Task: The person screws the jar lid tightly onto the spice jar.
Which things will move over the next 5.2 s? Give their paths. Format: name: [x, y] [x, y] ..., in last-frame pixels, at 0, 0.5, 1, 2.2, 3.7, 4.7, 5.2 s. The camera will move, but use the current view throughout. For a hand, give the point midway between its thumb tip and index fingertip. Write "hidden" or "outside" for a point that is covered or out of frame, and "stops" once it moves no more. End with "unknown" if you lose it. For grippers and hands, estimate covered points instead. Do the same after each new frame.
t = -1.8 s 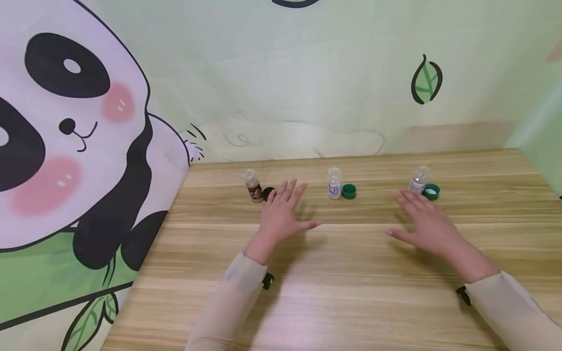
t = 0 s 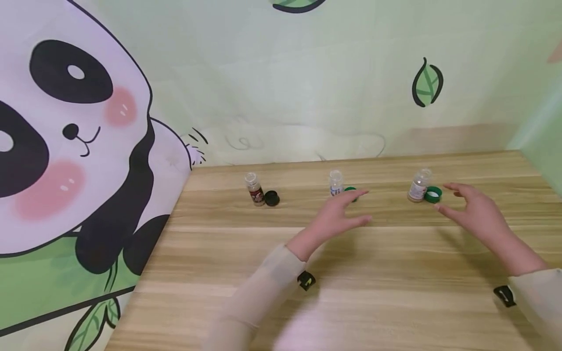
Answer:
left hand: [361, 201] [379, 194] [388, 187] [402, 182] [409, 181] [409, 185] [409, 186]

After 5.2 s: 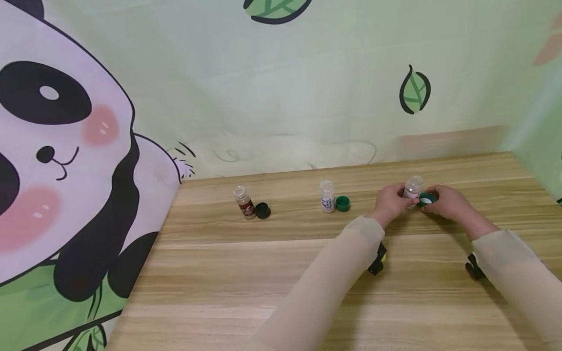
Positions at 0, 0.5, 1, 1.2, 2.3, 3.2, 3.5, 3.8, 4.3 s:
green jar lid: [428, 199] [427, 200] [428, 199] [427, 199] [433, 191] [440, 183] stops
right hand: [411, 199] [412, 199] [412, 199] [413, 198] [418, 192] [423, 183] [424, 180] stops

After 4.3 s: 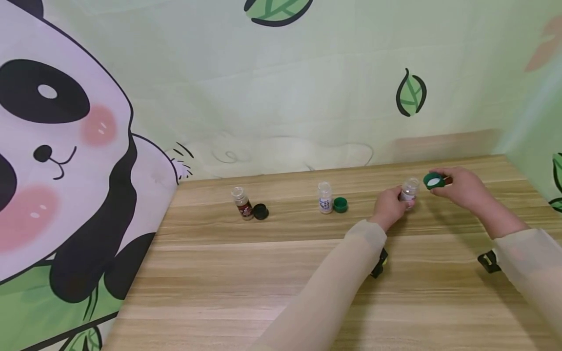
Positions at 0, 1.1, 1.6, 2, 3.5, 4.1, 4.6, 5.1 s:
green jar lid: [434, 180] [430, 182] [430, 181] [430, 180] [417, 180] [413, 180] stops
right hand: [416, 180] [413, 181] [414, 179] [415, 178] [402, 177] stops

